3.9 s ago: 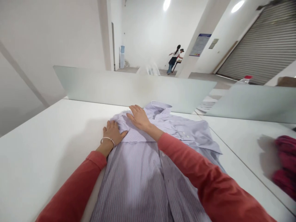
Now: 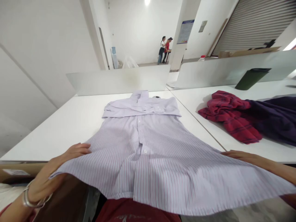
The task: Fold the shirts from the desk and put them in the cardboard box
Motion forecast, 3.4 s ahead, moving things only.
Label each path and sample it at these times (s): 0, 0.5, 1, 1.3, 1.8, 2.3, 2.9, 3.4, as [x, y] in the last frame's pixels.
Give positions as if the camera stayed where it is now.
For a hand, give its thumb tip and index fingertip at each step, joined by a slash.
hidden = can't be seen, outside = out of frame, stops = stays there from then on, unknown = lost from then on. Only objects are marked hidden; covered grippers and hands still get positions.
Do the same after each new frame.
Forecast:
lavender striped shirt: [143, 145] [143, 132] [143, 124] [143, 125] [144, 126] [143, 122] stops

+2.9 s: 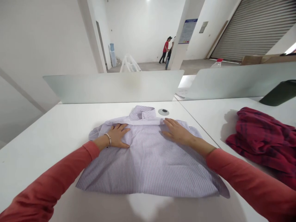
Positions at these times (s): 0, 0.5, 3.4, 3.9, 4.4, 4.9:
lavender striped shirt: [147, 155] [147, 155] [109, 168] [106, 165] [111, 167] [117, 157]
left hand: [127, 148]/[130, 130] [132, 136]/[131, 125] [93, 184]/[96, 164] [83, 177]/[94, 179] [94, 184]/[100, 169] [97, 173]/[99, 157]
right hand: [163, 131]/[163, 121] [152, 127]/[151, 121] [105, 127]/[109, 126] [97, 124]/[103, 123] [101, 146]/[104, 133] [107, 181]/[109, 155]

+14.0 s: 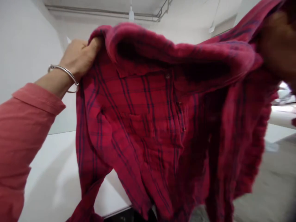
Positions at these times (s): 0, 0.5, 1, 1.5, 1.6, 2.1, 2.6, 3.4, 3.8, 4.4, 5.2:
red plaid shirt: hidden [147, 140] [148, 153] [135, 158] [135, 163] [137, 169] [139, 180] [141, 182] [141, 182] [139, 171] [138, 169]

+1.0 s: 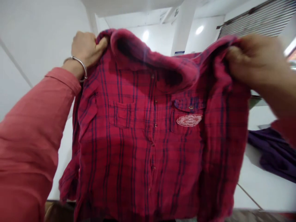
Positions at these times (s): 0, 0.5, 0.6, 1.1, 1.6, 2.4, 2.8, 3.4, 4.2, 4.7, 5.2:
red plaid shirt: [153, 136] [144, 141] [144, 145] [145, 150] [146, 159] [148, 162] [148, 162] [148, 153] [147, 150] stops
left hand: [108, 37]/[95, 48] [122, 94]/[116, 96] [123, 103]/[118, 102] [130, 133]/[131, 129] [119, 142]/[120, 136] [135, 125]/[134, 123] [139, 120]/[137, 117] [139, 119]/[139, 116] [127, 123]/[126, 120] unknown
right hand: [225, 53]/[218, 60] [165, 99]/[166, 101] [161, 106]/[163, 106] [163, 141]/[161, 134] [193, 161]/[192, 163] [155, 126]/[155, 124] [151, 120]/[154, 118] [155, 115]/[159, 113] [173, 147]/[173, 141] [200, 159]/[200, 153] [173, 147]/[173, 140]

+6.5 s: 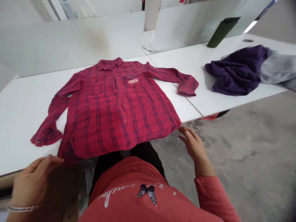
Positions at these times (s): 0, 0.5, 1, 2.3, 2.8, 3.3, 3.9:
red plaid shirt: hidden [120, 108] [123, 112] [126, 112] [127, 112] stops
right hand: [185, 131]/[182, 130] [177, 128]/[175, 130] [177, 130]/[180, 128] [111, 80]/[112, 81] [116, 80]/[115, 78] [116, 78]/[114, 75] [117, 77]/[115, 78]

